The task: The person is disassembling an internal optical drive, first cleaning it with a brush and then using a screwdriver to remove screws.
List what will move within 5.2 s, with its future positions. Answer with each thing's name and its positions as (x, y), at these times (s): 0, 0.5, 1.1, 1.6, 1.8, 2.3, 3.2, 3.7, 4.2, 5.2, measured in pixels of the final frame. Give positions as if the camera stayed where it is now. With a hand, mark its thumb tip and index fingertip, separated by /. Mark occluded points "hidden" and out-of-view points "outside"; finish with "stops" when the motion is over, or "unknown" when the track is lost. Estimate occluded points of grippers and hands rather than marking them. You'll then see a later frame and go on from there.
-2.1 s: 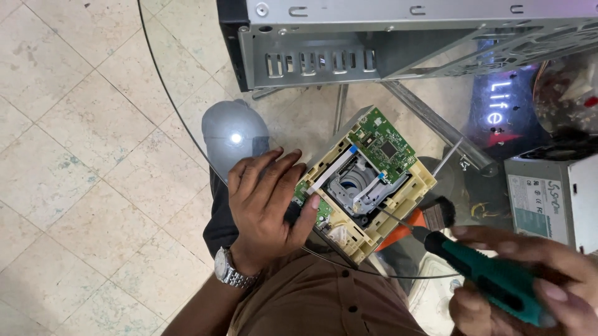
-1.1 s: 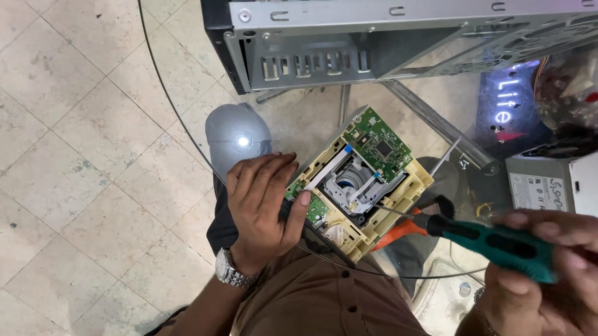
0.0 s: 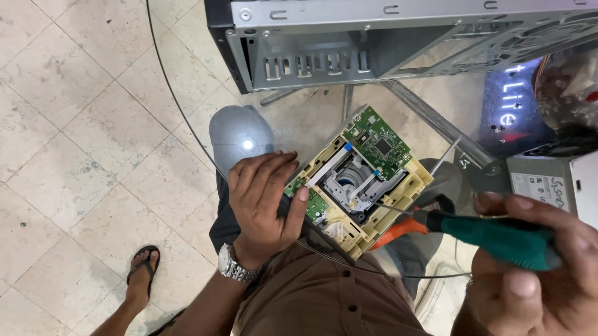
green-handled screwdriver: (467, 230) (468, 229) (466, 240) (468, 237) (465, 233) (468, 234) (463, 233) (479, 231) (523, 264) (575, 284)
left hand: (305, 186)/(299, 166) (306, 185)/(300, 165) (303, 185)/(299, 165) (304, 184)/(298, 164) (303, 184)/(297, 163) (305, 184)/(298, 164) (302, 185)/(298, 166) (304, 186)/(299, 166) (380, 254)/(357, 220) (443, 162)/(440, 177)
right hand: (517, 263)/(563, 230) (495, 275)/(561, 250) (513, 264)/(580, 243) (507, 275)/(527, 278) (553, 270)/(539, 231) (509, 253)/(529, 235) (486, 270)/(549, 240) (494, 239)/(539, 216) (595, 299)/(593, 255) outside

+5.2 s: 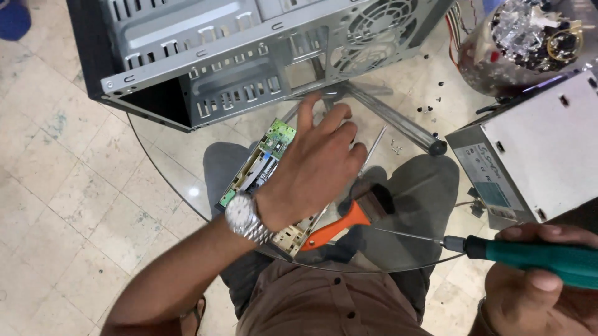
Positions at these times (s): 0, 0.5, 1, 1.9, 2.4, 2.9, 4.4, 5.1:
green-handled screwdriver: (500, 251) (503, 243) (424, 202) (393, 211) (412, 215) (398, 201) (270, 172) (194, 183)
opened optical drive with beige frame: (266, 177) (266, 177) (266, 177) (266, 177) (276, 189) (275, 190) (276, 193) (255, 203)
green circuit board: (279, 138) (279, 138) (279, 138) (279, 138) (279, 152) (283, 155) (285, 152) hidden
left hand: (345, 152)/(339, 167) (327, 140)/(319, 114) (166, 178)/(213, 163) (170, 180)/(204, 176) (287, 263)/(203, 184) (271, 250)/(194, 193) (260, 259)/(214, 187) (191, 219)/(181, 171)
right hand: (542, 265)/(557, 240) (542, 251)/outside (453, 186)/(480, 161) (406, 182)/(426, 157) (439, 196)/(470, 168) (437, 178)/(416, 159) (284, 181)/(272, 147) (211, 203)/(187, 172)

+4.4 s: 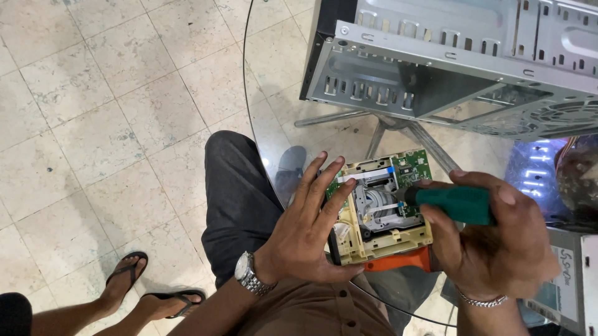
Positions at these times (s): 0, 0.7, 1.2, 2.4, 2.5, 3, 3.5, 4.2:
green-handled screwdriver: (443, 201) (432, 193) (460, 197) (456, 194) (458, 186) (452, 187) (462, 195) (470, 183)
opened optical drive with beige frame: (378, 207) (380, 213) (381, 218) (365, 224) (372, 219) (372, 220) (368, 219) (367, 217)
green circuit board: (413, 175) hidden hidden (426, 187) (421, 191) (420, 186) (419, 182) (415, 175)
left hand: (369, 272)/(355, 181) (380, 218)/(382, 162) (446, 225)/(454, 183) (398, 196)/(454, 182) (401, 190)/(445, 181) (401, 194)/(453, 175) (396, 197)/(436, 174) (400, 181)/(431, 171)
right hand: (432, 211)/(501, 191) (438, 221)/(438, 180) (472, 208)/(467, 185) (471, 225)/(465, 192) (459, 229)/(466, 195) (452, 208)/(456, 188) (458, 215)/(459, 184) (470, 219)/(460, 193)

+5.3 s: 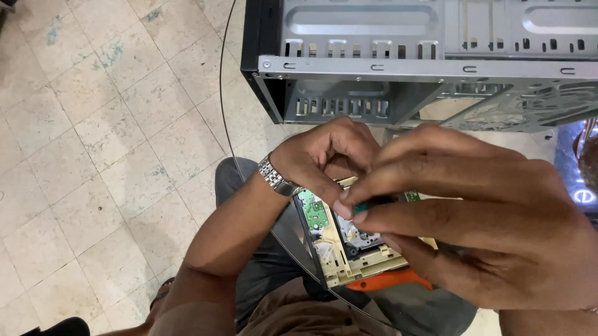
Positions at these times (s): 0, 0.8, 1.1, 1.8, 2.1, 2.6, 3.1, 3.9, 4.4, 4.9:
green-handled screwdriver: (364, 207) (363, 199) (363, 195) (353, 199) (357, 212) (361, 200) (367, 196) (369, 202) (363, 203) (361, 204)
green circuit board: (411, 197) (403, 182) (405, 210) (403, 184) (406, 194) (409, 212) (408, 210) (406, 208) (404, 213) (407, 207)
left hand: (345, 221)/(374, 202) (342, 222)/(342, 187) (342, 219)/(355, 194) (328, 209)/(334, 180) (341, 215)/(354, 205) (348, 215)/(361, 180) (352, 214)/(348, 191) (348, 225)/(372, 188) (345, 227)/(366, 194) (341, 222)/(365, 191)
right hand: (369, 243)/(356, 217) (365, 234)/(353, 201) (364, 225)/(353, 187) (362, 230)/(330, 201) (361, 249)/(332, 206) (362, 229)/(347, 185) (370, 232)/(361, 186) (362, 235)/(360, 180) (383, 237)/(358, 184) (363, 230)/(346, 190)

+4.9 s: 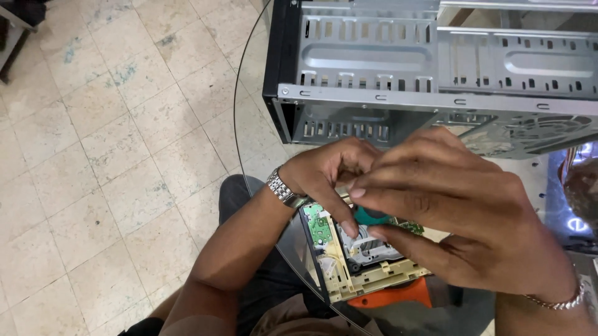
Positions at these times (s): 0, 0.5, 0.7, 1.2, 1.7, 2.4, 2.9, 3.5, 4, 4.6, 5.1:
green-handled screwdriver: (371, 216) (376, 214) (376, 201) (373, 208) (382, 203) (463, 209) (587, 250) (562, 304) (513, 278) (478, 198) (478, 198)
green circuit board: (408, 226) (401, 228) (403, 216) (401, 220) (398, 229) (396, 227) (402, 226) (402, 226) (402, 226) (397, 217) (397, 223)
left hand: (349, 235)/(371, 207) (355, 226)/(358, 207) (352, 228)/(357, 201) (354, 226)/(364, 203) (360, 220)/(352, 200) (368, 230)/(415, 200) (445, 242)/(453, 235) (451, 190)/(438, 199) (423, 248)/(426, 217) (345, 329)/(324, 214) (320, 306)/(324, 197)
right hand: (372, 239)/(358, 202) (382, 234)/(364, 199) (373, 231)/(366, 188) (372, 235)/(364, 189) (381, 226)/(368, 191) (502, 242)/(514, 188) outside outside (505, 317)/(533, 326) (496, 302)/(515, 296) (399, 278)/(389, 214)

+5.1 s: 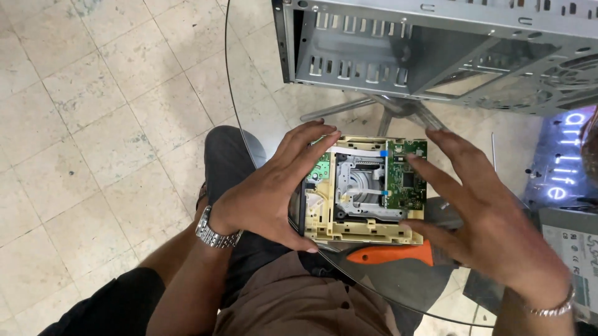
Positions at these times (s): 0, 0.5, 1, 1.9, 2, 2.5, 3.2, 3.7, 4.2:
green circuit board: (406, 175) (405, 176) (398, 175) (396, 178) (396, 177) (390, 174) (382, 180) (377, 180) (391, 177)
left hand: (322, 256)/(336, 137) (348, 231)/(349, 138) (398, 223)/(420, 147) (404, 224)/(438, 149) (406, 225)/(438, 149) (423, 222)/(454, 164) (434, 220)/(450, 173) (428, 216)/(439, 172) (413, 220)/(448, 148)
right hand: (408, 230)/(409, 159) (408, 222)/(406, 152) (419, 211)/(430, 162) (436, 194)/(435, 168) (438, 192)/(436, 167) (456, 184)/(458, 166) (466, 183)/(478, 167) (466, 186)/(462, 173) (433, 197)/(431, 159)

